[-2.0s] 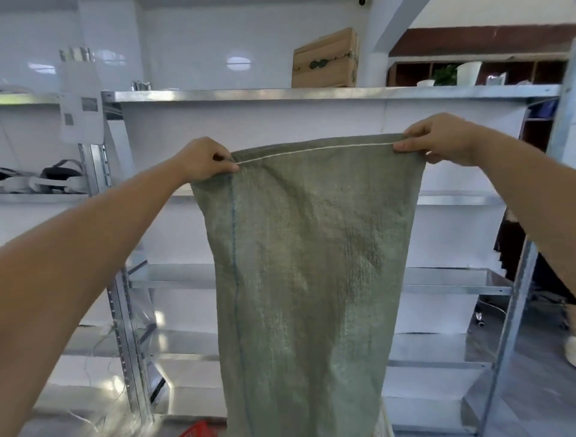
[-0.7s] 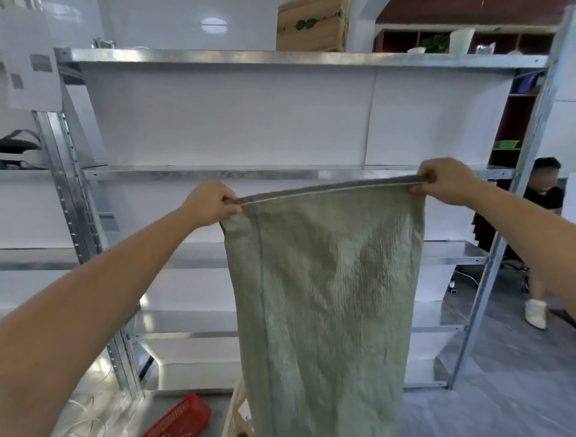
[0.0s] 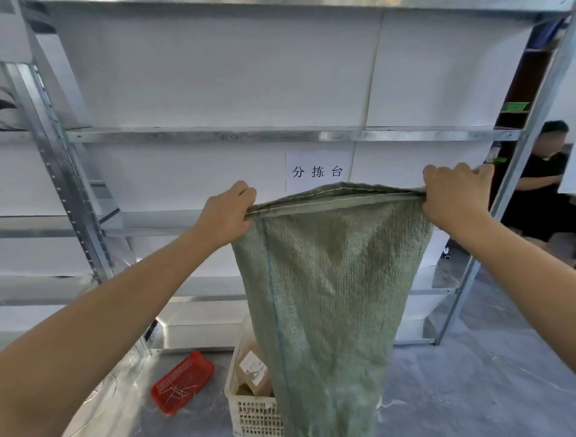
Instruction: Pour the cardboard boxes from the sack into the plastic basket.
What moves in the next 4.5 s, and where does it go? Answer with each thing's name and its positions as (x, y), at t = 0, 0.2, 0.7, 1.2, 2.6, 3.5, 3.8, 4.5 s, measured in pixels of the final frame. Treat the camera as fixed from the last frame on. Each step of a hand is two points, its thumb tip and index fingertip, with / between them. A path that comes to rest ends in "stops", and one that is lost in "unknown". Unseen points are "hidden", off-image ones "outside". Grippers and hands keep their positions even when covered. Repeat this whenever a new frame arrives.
green woven sack: (329, 302) (326, 307) (302, 314) (338, 323) (294, 313) (326, 317) (322, 319) (323, 314)
left hand: (245, 213)/(245, 207) (252, 212)/(254, 203) (313, 222)/(295, 204) (320, 230)/(311, 226) (268, 227)/(287, 213) (300, 221)/(313, 204) (321, 249)/(321, 222) (320, 247)/(319, 200)
right hand: (441, 196)/(436, 183) (391, 222)/(396, 182) (382, 226)/(369, 222) (362, 258)/(355, 203) (368, 238)/(364, 219) (377, 240)/(368, 224) (403, 245)/(394, 230) (389, 240)/(380, 222)

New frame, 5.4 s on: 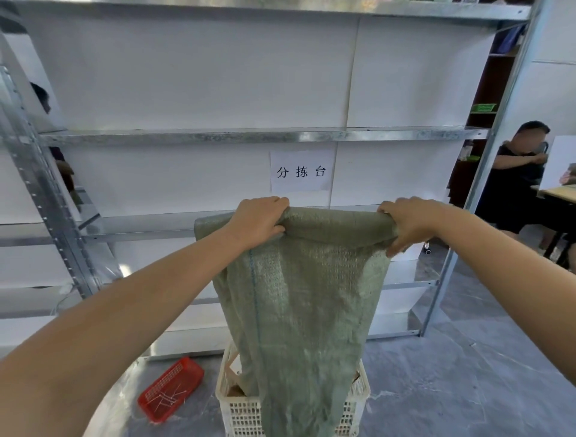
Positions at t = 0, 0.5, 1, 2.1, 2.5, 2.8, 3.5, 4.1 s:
green woven sack: (304, 302) (305, 299) (311, 299) (299, 295) (312, 287) (303, 282) (312, 290) (300, 291)
left hand: (290, 222)/(282, 207) (300, 236)/(299, 202) (304, 222)/(294, 200) (307, 257)/(302, 217) (311, 257)/(297, 224) (299, 247)/(298, 217) (309, 263)/(301, 230) (315, 268)/(313, 229)
right hand: (383, 254)/(378, 216) (361, 232)/(350, 217) (335, 251)/(328, 191) (337, 247)/(336, 225) (344, 256)/(340, 215) (347, 261)/(340, 214) (361, 259)/(349, 220) (340, 256)/(340, 226)

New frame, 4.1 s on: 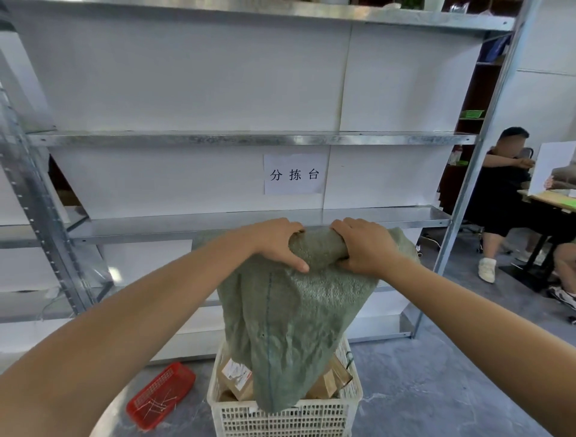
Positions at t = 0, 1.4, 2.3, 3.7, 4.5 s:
green woven sack: (292, 293) (293, 257) (308, 266) (294, 257) (301, 247)
left hand: (308, 270)/(305, 232) (294, 252)/(293, 211) (304, 247)/(303, 218) (298, 229)/(290, 201) (287, 245)/(287, 220)
right hand: (333, 258)/(332, 229) (326, 266)/(323, 215) (346, 248)/(344, 231) (325, 237)/(309, 211) (339, 256)/(323, 211)

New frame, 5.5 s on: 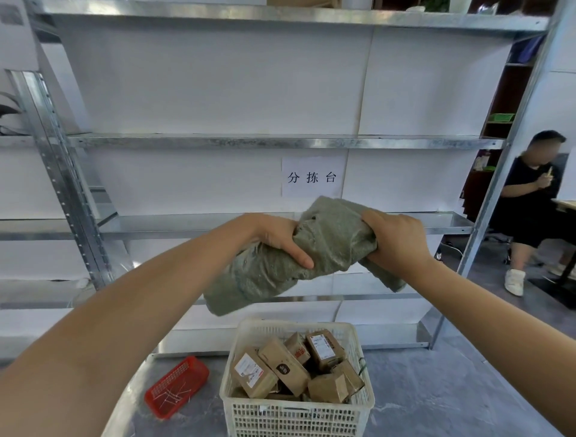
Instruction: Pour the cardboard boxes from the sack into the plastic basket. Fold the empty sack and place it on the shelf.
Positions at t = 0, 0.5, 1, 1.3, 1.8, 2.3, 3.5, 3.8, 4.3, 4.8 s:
green woven sack: (311, 250) (322, 266) (317, 286) (314, 264) (314, 261) (309, 266) (392, 279) (418, 269) (423, 245) (426, 215)
left hand: (310, 267)/(317, 243) (303, 269)/(312, 239) (297, 276)/(302, 249) (313, 279)/(316, 243) (296, 278)/(306, 237) (294, 276)/(304, 234) (355, 281)/(357, 255) (386, 273)/(383, 247) (402, 250)/(396, 231) (409, 218)/(405, 206)
right hand: (361, 251)/(371, 232) (334, 263)/(324, 241) (340, 288)/(331, 279) (344, 269)/(325, 239) (344, 283)/(329, 227) (346, 285)/(333, 263) (449, 301)/(448, 267) (475, 284)/(470, 253) (469, 252)/(463, 229) (461, 218)/(455, 201)

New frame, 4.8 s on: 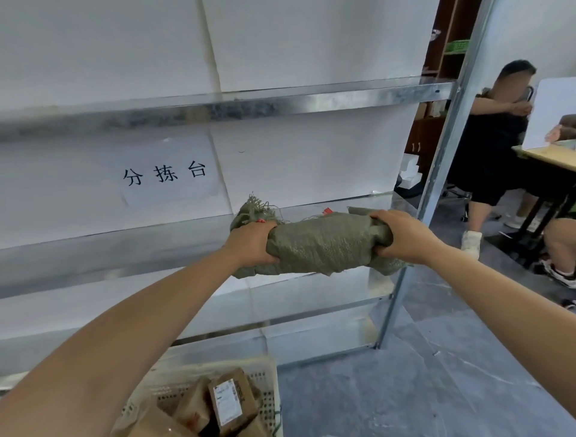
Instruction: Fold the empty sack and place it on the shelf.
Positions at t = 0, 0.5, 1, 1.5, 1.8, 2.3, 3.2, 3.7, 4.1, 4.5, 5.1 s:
green woven sack: (320, 242) (352, 212) (345, 208) (341, 214) (346, 207) stops
left hand: (283, 258)/(281, 231) (338, 221)/(329, 203) (330, 213)/(318, 197) (327, 223)/(311, 208) (352, 210)/(335, 191) (328, 206)/(319, 197) (283, 288)/(276, 263) (279, 422)/(271, 372) outside outside outside
right hand: (374, 249)/(366, 214) (398, 205)/(390, 181) (383, 196)/(374, 183) (375, 206)/(368, 192) (357, 200)/(352, 181) (351, 198)/(347, 184) (311, 285)/(314, 253) (309, 426)/(316, 365) outside outside outside

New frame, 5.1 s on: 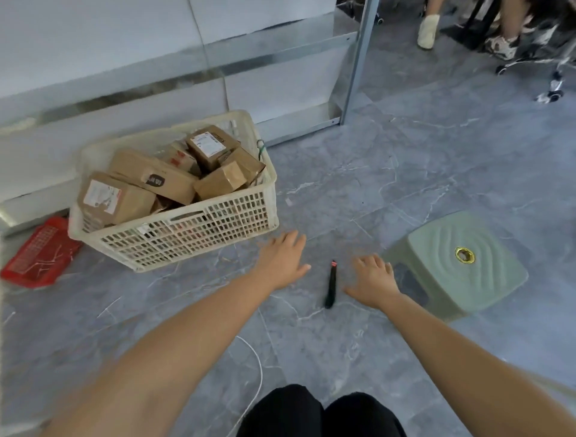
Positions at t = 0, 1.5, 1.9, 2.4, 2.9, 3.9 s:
black utility knife with red tip: (331, 285) (314, 229) (307, 89) outside outside outside
left hand: (309, 262)/(303, 230) (300, 246)/(293, 218) (269, 100)/(257, 57) outside outside outside
right hand: (342, 286)/(351, 258) (330, 242)/(325, 226) (342, 104)/(329, 76) outside outside outside

